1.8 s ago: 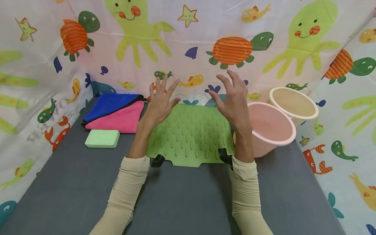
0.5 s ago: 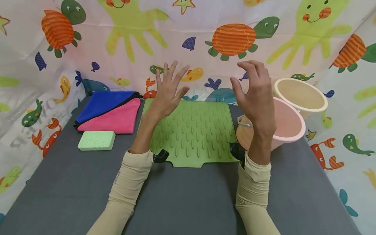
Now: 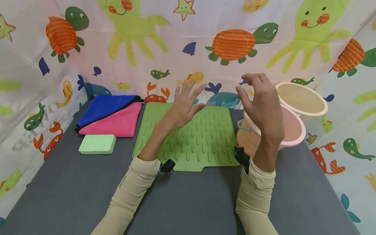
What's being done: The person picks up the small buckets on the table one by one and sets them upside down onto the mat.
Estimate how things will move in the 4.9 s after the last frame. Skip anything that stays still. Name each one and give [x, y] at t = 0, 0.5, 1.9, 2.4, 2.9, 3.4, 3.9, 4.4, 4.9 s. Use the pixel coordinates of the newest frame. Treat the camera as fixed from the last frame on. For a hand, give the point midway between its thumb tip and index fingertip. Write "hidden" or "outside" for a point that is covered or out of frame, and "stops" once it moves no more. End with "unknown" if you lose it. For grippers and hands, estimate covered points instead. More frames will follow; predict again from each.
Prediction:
pink plastic bucket: [271, 131] [271, 131] [268, 129] [269, 129] [263, 128] [255, 118] [245, 112] [240, 97] [235, 83]
right hand: [240, 83] [249, 85] [243, 121] [242, 124] [244, 119] [245, 110] [251, 101] [251, 92] [251, 83]

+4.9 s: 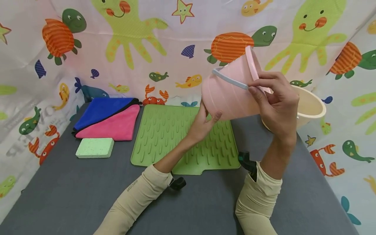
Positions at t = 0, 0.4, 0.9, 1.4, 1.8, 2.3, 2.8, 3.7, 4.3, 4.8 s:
pink plastic bucket: [234, 87] [229, 79] [232, 77] [226, 75] [222, 73] [215, 74] [210, 70] [211, 71] [205, 77] [200, 84]
left hand: [211, 97] [203, 91] [199, 85] [195, 81] [191, 78] [199, 81] [183, 74] [172, 71] [175, 72] [176, 73]
right hand: [251, 87] [248, 87] [235, 83] [229, 82] [220, 86] [218, 86] [214, 84] [231, 77] [230, 76] [221, 85]

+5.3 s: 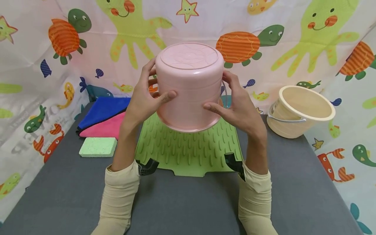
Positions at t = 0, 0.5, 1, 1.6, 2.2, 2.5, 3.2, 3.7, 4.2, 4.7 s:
pink plastic bucket: [190, 87] [176, 87] [162, 88] [162, 124] [167, 122] stops
left hand: [170, 72] [158, 68] [147, 87] [155, 107] [157, 112] [157, 113] [170, 109] [174, 111] [175, 112] unknown
right hand: [210, 89] [198, 86] [181, 94] [180, 113] [178, 115] [179, 114] [182, 113] [185, 112] [189, 112] [192, 107]

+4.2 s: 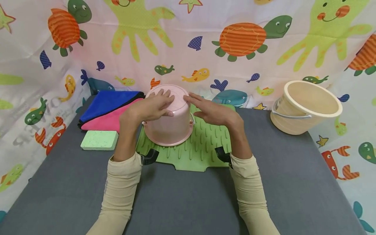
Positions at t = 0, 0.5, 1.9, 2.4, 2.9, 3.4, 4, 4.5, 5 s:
cream plastic bucket: [305, 108] [305, 108] [305, 108] [305, 108] [305, 109] [304, 108] [294, 119] [290, 122] [285, 125]
right hand: [191, 106] [195, 101] [269, 88] [288, 91] [291, 97] [290, 106] [280, 111] [273, 127] [277, 127]

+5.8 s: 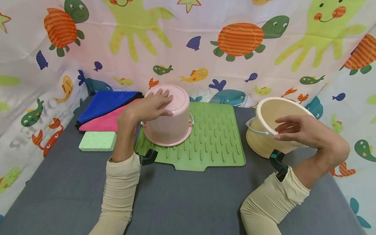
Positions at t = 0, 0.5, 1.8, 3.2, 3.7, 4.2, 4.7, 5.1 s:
cream plastic bucket: [280, 127] [277, 125] [259, 100] [230, 66] [232, 77] [239, 66] [243, 74] [241, 78]
left hand: [174, 106] [174, 106] [230, 108] [200, 83] [196, 77] [210, 82] [213, 86] [213, 84]
right hand: [272, 130] [274, 129] [270, 89] [266, 83] [249, 103] [261, 97] [268, 80] [261, 81]

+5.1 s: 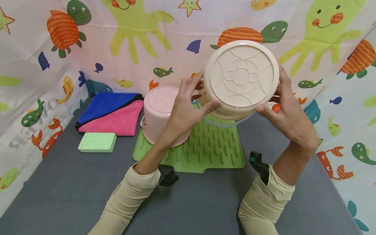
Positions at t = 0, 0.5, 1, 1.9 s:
cream plastic bucket: [240, 81] [230, 81] [229, 97] [226, 121]
left hand: [213, 87] [213, 95] [215, 105] [218, 110]
right hand: [260, 85] [249, 95] [249, 104] [247, 109]

